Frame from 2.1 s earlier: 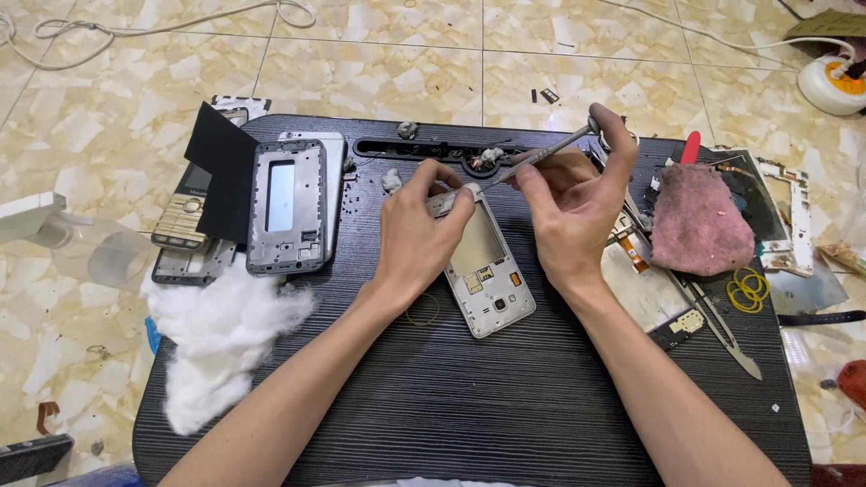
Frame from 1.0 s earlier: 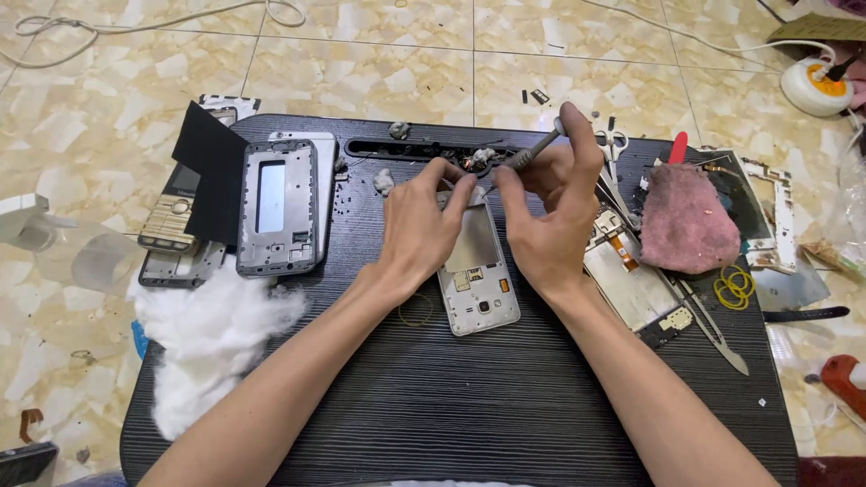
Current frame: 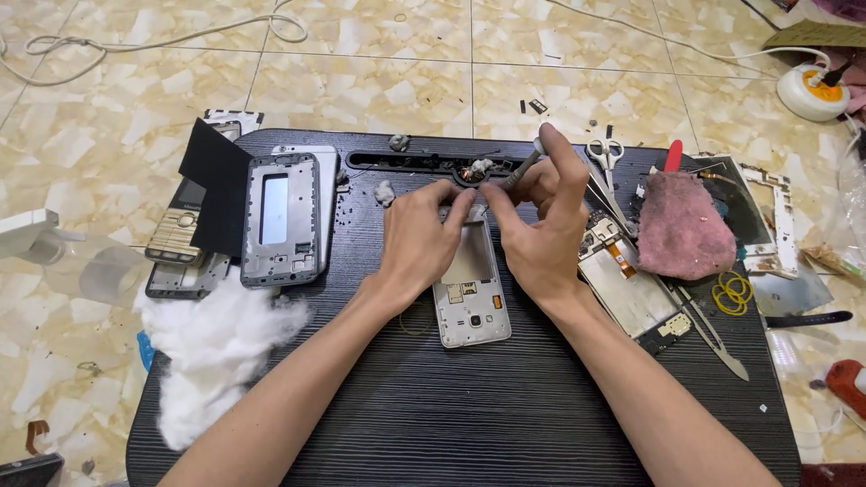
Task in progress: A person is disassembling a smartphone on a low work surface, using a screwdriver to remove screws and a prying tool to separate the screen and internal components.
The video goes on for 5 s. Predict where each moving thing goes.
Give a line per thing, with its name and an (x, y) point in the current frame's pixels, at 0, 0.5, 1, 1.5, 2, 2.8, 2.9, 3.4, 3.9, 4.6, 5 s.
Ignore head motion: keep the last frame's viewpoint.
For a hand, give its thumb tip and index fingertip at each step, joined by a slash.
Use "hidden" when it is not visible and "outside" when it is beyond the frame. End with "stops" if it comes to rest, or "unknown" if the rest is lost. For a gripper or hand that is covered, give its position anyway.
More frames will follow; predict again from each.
right hand: (492, 186)/(554, 128) (496, 183)/(555, 120) (496, 186)/(551, 129) (495, 179)/(557, 125) (496, 184)/(551, 128) (493, 182)/(548, 121) (492, 184)/(539, 126) (488, 184)/(532, 124) (492, 185)/(541, 113) (494, 183)/(545, 114) (492, 182)/(538, 116)

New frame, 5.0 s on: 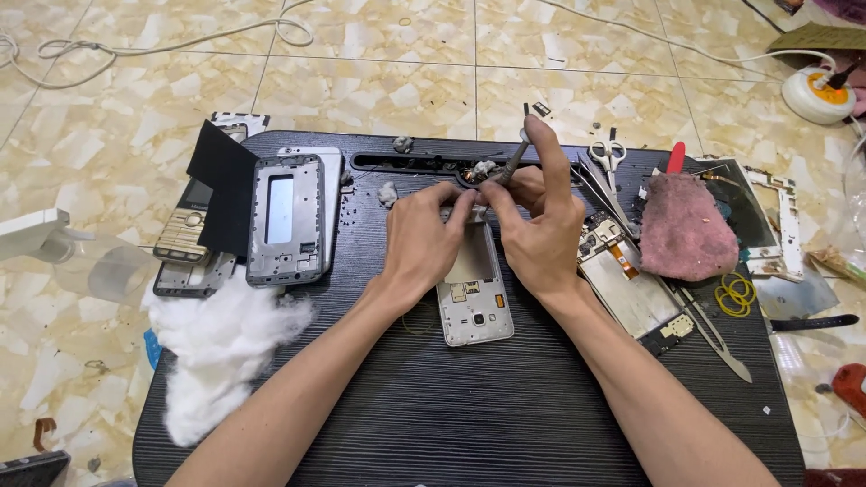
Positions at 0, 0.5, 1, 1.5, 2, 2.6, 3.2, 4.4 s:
silver smartphone with black screen: (472, 276) (474, 277) (474, 275) (476, 270) (469, 249) (483, 217) (455, 217) (468, 226)
gray precision screwdriver: (513, 164) (519, 161) (507, 166) (546, 159) (506, 158) (517, 156) (529, 154) (517, 158)
left hand: (472, 195)/(471, 213) (468, 193)/(470, 212) (469, 192)/(469, 211) (466, 183)/(470, 201) (473, 184)/(466, 172) (463, 186)/(431, 162) (451, 188)/(460, 171) (488, 201)/(476, 187)
right hand: (493, 183)/(539, 118) (495, 184)/(552, 113) (488, 189)/(530, 123) (527, 170)/(593, 109) (509, 187)/(484, 166) (505, 171)/(497, 172) (514, 171)/(504, 175) (495, 178)/(497, 182)

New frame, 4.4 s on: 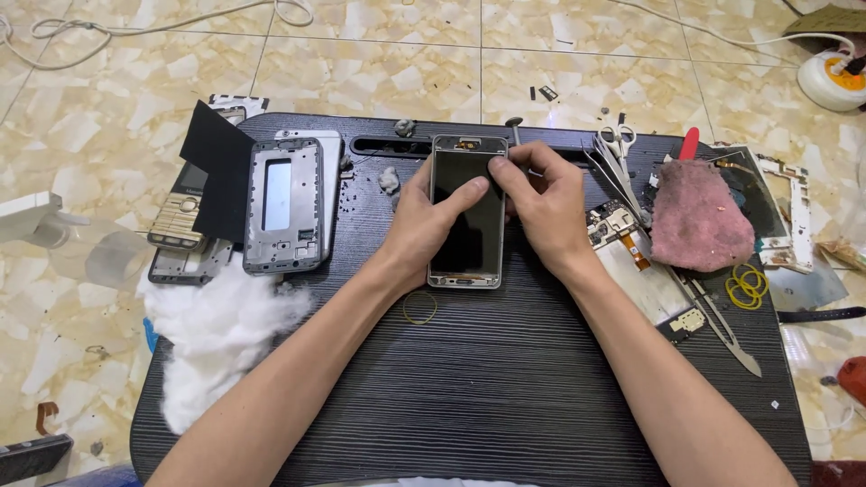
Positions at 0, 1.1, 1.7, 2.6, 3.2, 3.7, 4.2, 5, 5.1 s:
silver smartphone with black screen: (467, 212) (447, 239) (446, 256) (442, 257) (442, 257) (442, 257) (442, 257) (448, 239) (448, 238)
gray precision screwdriver: (517, 139) (478, 180) (511, 189) (499, 183) stops
yellow rubber band: hidden hidden hidden hidden hidden (546, 176) (487, 181) (498, 185) (498, 185)
left hand: (487, 185)/(475, 171) (475, 263)/(428, 182) (510, 247)/(495, 173) (745, 287)/(742, 290) (748, 289)/(761, 268) (540, 172)/(542, 166) (460, 171)/(461, 170) (484, 233)/(453, 178) (487, 236)/(456, 182)
right hand: (495, 162)/(497, 166) (504, 216)/(492, 207) (523, 199)/(497, 189) (490, 216)/(494, 199) (504, 201)/(500, 196) (497, 213)/(504, 205) (496, 200)/(502, 195) (510, 190)/(512, 191) (509, 189)/(512, 189)

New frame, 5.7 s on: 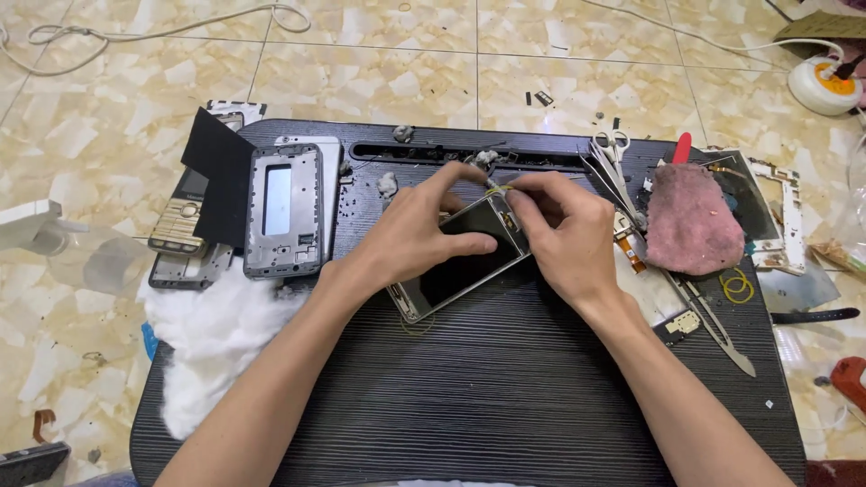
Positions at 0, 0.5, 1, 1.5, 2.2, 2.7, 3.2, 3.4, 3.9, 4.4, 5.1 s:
silver smartphone with black screen: (457, 257) (455, 255) (443, 230) (452, 229) (442, 218) (445, 210) (459, 211) (464, 225) (472, 248) (485, 283) (470, 242)
yellow rubber band: (497, 192) (491, 193) (473, 190) (502, 199) (515, 185) (499, 159) (490, 165) (495, 189) (513, 217) (534, 259) (496, 194)
left hand: (493, 249)/(483, 180) (485, 236)/(471, 190) (450, 181)/(436, 165) (454, 181)/(442, 167) (438, 169)/(423, 160) (435, 161)/(418, 152) (454, 164)/(439, 143) (470, 179)/(458, 156) (494, 216)/(489, 181) (517, 263)/(510, 223) (482, 197)/(461, 179)
right hand: (515, 196)/(510, 189) (516, 205)/(509, 196) (507, 217)/(502, 217) (559, 210)/(570, 242) (611, 179)/(628, 233) (622, 164)/(615, 173) (535, 171)/(526, 169) (532, 175)/(519, 178) (495, 188)/(506, 198) (481, 167)/(477, 199) (521, 178)/(508, 168)

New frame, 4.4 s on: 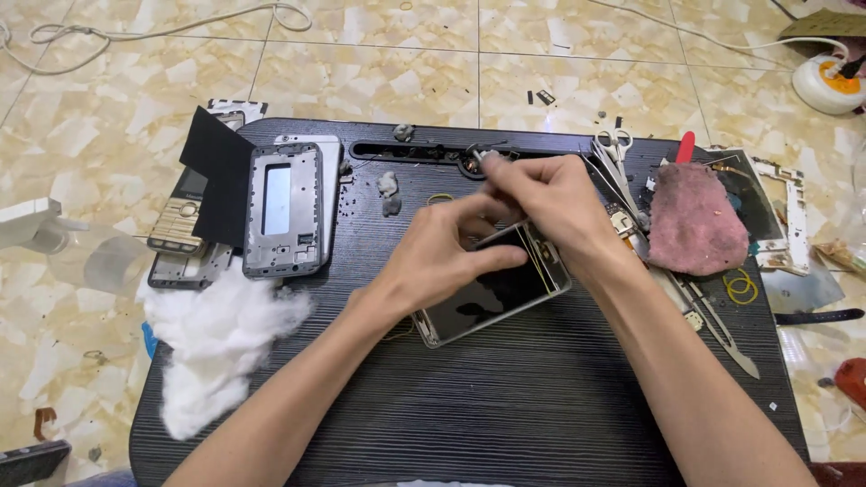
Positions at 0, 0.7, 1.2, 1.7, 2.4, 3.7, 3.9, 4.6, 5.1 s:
silver smartphone with black screen: (487, 281) (473, 239) (467, 242) (416, 190) (413, 181) (486, 229) (477, 250) (457, 244) (466, 239)
gray precision screwdriver: (480, 158) (480, 158) (480, 158) (480, 158) (480, 158) (480, 158) (480, 158) (546, 203) (544, 197)
yellow rubber band: (537, 257) (498, 191) (487, 191) (393, 137) (381, 132) (426, 275) (433, 298) (438, 289) (447, 288)
left hand: (520, 260)/(512, 220) (485, 194)/(463, 176) (463, 169)/(467, 184) (361, 146)/(362, 151) (353, 155)/(342, 147) (496, 204)/(476, 194) (509, 224)/(491, 218) (465, 202)/(466, 198) (477, 192)/(487, 183)
right hand: (483, 163)/(479, 195) (524, 174)/(511, 164) (514, 189)/(520, 164) (481, 225)/(480, 209) (482, 220)/(477, 207) (528, 176)/(523, 179) (511, 191)/(509, 195) (522, 203)/(527, 192) (543, 214)/(559, 216)

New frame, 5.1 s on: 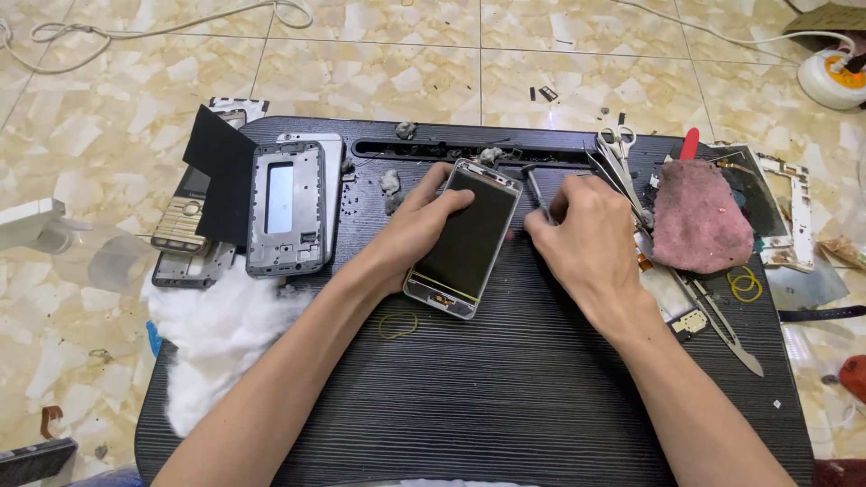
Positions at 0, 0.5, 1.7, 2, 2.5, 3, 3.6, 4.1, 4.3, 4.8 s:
silver smartphone with black screen: (463, 239) (458, 238) (457, 260) (456, 263) (458, 244) (459, 236) (454, 225) stops
gray precision screwdriver: (539, 198) (537, 219) stops
yellow rubber band: (445, 288) (438, 284) (421, 301) (419, 303) (437, 289) (442, 282) (448, 274) stops
yellow rubber band: hidden hidden (487, 176) (487, 183) (499, 180) (511, 191) (513, 185) (513, 186) (514, 182) (498, 155)
left hand: (473, 193)/(483, 183) (467, 198)/(480, 187) (471, 214)/(478, 184) (468, 216)/(467, 188) (461, 197)/(446, 177) (458, 191)/(446, 169) (443, 184)/(429, 170) stops
right hand: (540, 214)/(557, 216) (529, 188)/(517, 167) (500, 181)/(511, 159) (499, 187)/(513, 163) (535, 181)/(557, 162) (588, 186)/(578, 186) (629, 162)/(622, 202) (611, 155)/(612, 201) (629, 151)/(627, 195) (592, 160)/(597, 155)

